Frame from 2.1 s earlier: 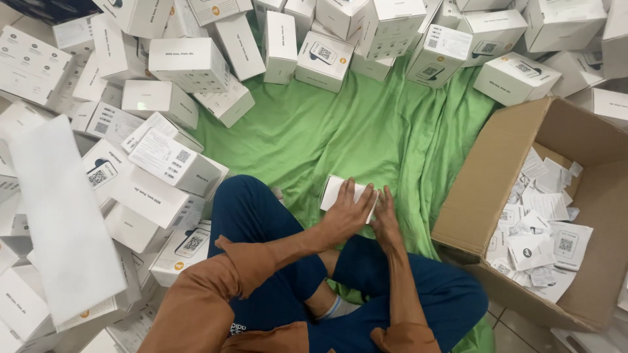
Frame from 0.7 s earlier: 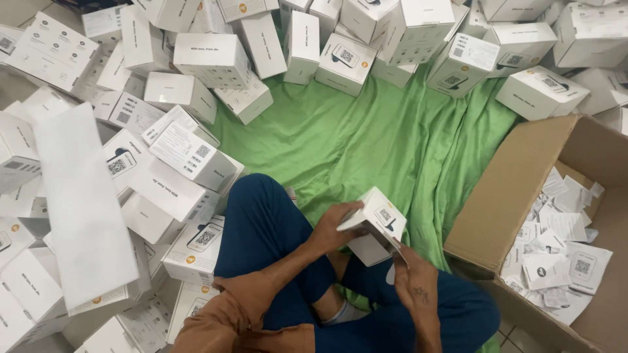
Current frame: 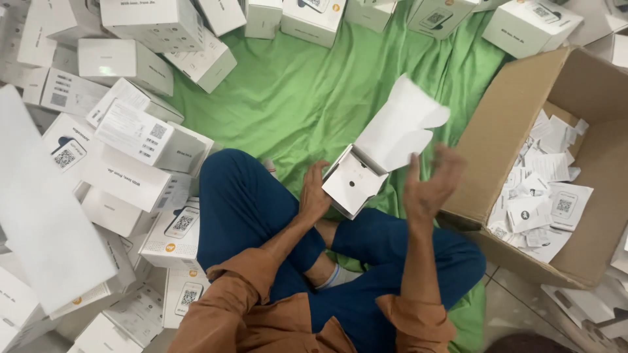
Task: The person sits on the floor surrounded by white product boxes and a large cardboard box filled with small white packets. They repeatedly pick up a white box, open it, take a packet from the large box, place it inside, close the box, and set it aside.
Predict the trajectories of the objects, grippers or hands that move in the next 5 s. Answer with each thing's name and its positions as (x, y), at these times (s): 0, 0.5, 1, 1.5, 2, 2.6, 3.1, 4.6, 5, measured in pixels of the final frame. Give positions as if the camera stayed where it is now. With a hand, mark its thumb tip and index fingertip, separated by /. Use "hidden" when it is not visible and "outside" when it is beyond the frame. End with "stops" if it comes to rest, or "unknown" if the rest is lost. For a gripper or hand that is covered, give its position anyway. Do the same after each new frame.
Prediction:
folded white cardboard insert with hole: (353, 182) (363, 172) (413, 210) outside hidden hidden hidden hidden hidden
small white cardboard divider: hidden hidden hidden (384, 195) (384, 195) (352, 184) (376, 188) hidden hidden
left hand: (334, 186)/(327, 162) (324, 180)/(327, 169) (391, 217)/(391, 168) outside (539, 311)/(566, 298) (325, 196)/(330, 176) outside (453, 185)/(473, 178) (348, 182)/(361, 173)
right hand: (411, 158)/(441, 145) (362, 193)/(383, 170) (406, 242)/(438, 217) outside outside (352, 201)/(361, 181) (417, 223)/(431, 209) (610, 304)/outside (383, 214)/(393, 196)

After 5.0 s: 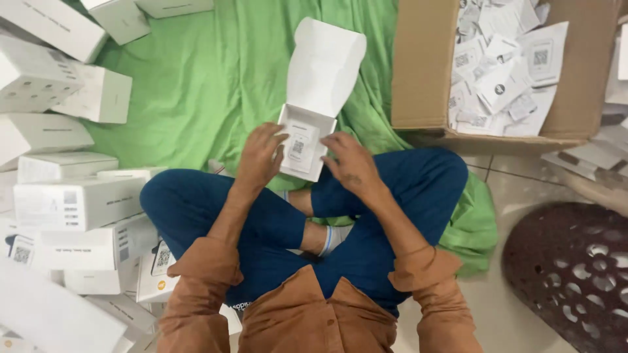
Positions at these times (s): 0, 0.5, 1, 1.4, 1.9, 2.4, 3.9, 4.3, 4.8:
white product box with QR picture: (304, 143) (296, 134) (276, 155) (276, 155) (289, 160) (292, 161) (291, 170) (289, 160) (284, 135)
white paper leaflets with QR code: (299, 146) (295, 137) (350, 127) (465, 81) hidden hidden hidden hidden hidden
left hand: (280, 148)/(284, 133) (286, 145)/(285, 121) (336, 144)/(347, 118) (271, 113)/(243, 92) (271, 133)/(265, 107) (274, 157)/(272, 126) (280, 157)/(277, 135) (269, 148)/(271, 150) (261, 148)/(256, 122)
right hand: (326, 162)/(324, 139) (295, 140)/(292, 118) (358, 135)/(356, 116) (413, 90)/(434, 72) (318, 99)/(309, 87) (330, 144)/(318, 125) (325, 185)/(305, 146) (307, 203)/(305, 147) (314, 144)/(317, 112)

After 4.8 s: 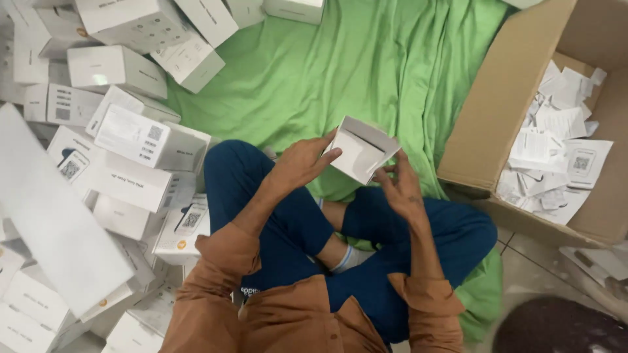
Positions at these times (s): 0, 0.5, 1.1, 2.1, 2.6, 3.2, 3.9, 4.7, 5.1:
white product box with QR picture: (361, 152) (357, 156) (357, 157) (407, 193) (407, 223) hidden hidden hidden hidden
white product box with QR picture and shipping label: (147, 140) (147, 140) (147, 140) (147, 140) (147, 140) (147, 140) (137, 153) (364, 148) (364, 172)
left hand: (336, 155)/(337, 132) (323, 157)/(328, 140) (334, 158)/(329, 141) (377, 199)/(377, 178) (376, 246)/(374, 223) outside (106, 148)/(95, 148) (355, 141)/(340, 124) (343, 167)/(349, 140)
right hand: (380, 170)/(391, 145) (370, 183)/(383, 151) (365, 185)/(372, 164) (410, 237)/(446, 204) (418, 258)/(431, 230) (501, 39)/(511, 28) (129, 187)/(122, 115) (375, 189)/(391, 162) (386, 197)/(403, 155)

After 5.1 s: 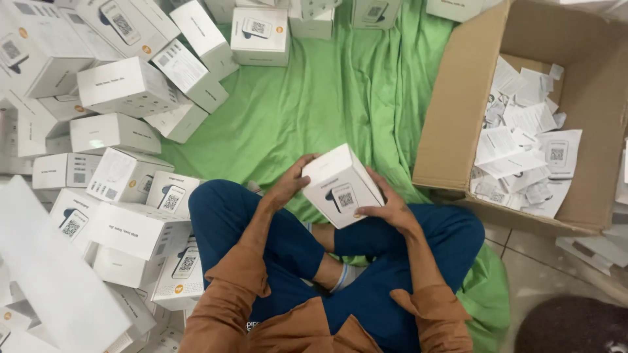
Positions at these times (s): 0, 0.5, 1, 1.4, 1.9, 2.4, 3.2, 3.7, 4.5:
white product box with QR picture and shipping label: (341, 186) (362, 178) (337, 191) (326, 179) (329, 175) (319, 176) (436, 244) (436, 244) (318, 180)
folded white cardboard insert with hole: hidden hidden hidden hidden (330, 176) (321, 172) outside outside hidden
small white cardboard divider: hidden hidden hidden hidden hidden hidden (433, 236) (433, 236) (325, 165)
left hand: (315, 184)/(320, 158) (321, 187)/(315, 178) (323, 231)/(329, 210) (338, 221)/(338, 201) (318, 192)/(313, 178) (302, 186)/(289, 162) outside outside (308, 182)/(313, 162)
right hand: (361, 208)/(373, 165) (380, 162)/(390, 147) (334, 245)/(324, 195) (361, 169)/(371, 157) (363, 154)/(369, 132) (330, 200)/(336, 157) outside outside (318, 175)/(321, 161)

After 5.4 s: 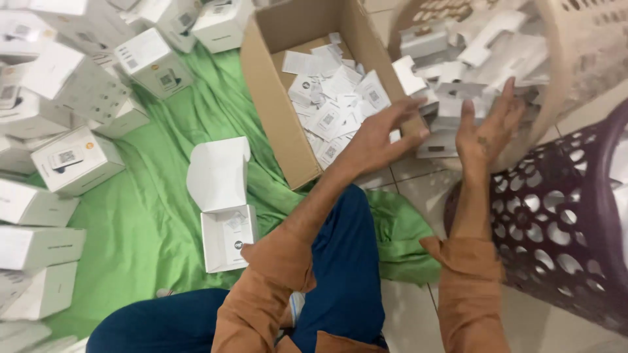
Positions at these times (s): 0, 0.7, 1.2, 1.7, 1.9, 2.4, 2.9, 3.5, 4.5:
white product box with QR picture and shipping label: (229, 238) (229, 238) (229, 238) (229, 238) (229, 238) (210, 204) (222, 193) (210, 202) (189, 207)
white paper leaflets with round logo: (235, 240) (229, 185) (227, 179) (345, 105) stops
left hand: (418, 138)/(412, 97) (232, 198)/(226, 175) (226, 195)/(221, 178) (169, 233)/(147, 224) (212, 234)/(209, 232) (209, 198)/(200, 187) (182, 178)/(200, 165) (202, 191)/(188, 177) (202, 213)/(180, 190)
right hand: (465, 105)/(510, 81) (232, 188)/(223, 169) (228, 188)/(224, 173) (348, 111)/(356, 83) (342, 152)/(348, 137) (239, 198)/(236, 176) (232, 136)/(224, 127) (241, 178)/(229, 164) (253, 202)/(241, 169)

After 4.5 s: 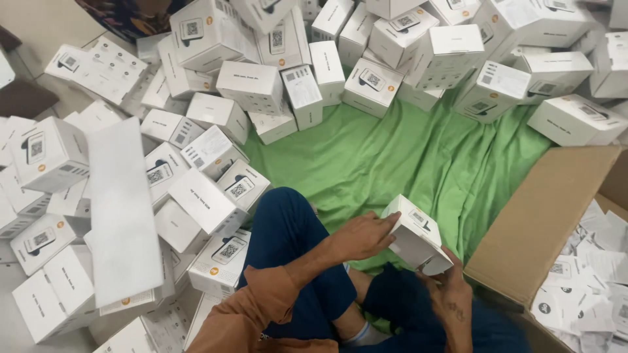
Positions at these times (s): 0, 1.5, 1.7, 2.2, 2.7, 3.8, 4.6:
white product box with QR picture and shipping label: (416, 235) (429, 222) (425, 221) (402, 268) hidden hidden hidden
white product box with QR picture: (204, 201) (204, 201) (204, 201) (204, 201) (204, 201) (373, 240) (395, 259)
left hand: (391, 238)/(396, 210) (406, 216)/(418, 199) (403, 215)/(408, 187) (399, 242)/(395, 233) (351, 198)/(352, 169) (373, 218)/(382, 192) (387, 243)/(399, 209)
right hand: (421, 272)/(442, 246) (431, 242)/(455, 221) (427, 236)/(452, 218) (435, 264)/(433, 256) (427, 216)/(434, 200) (401, 263)/(402, 215) (418, 289)/(426, 249)

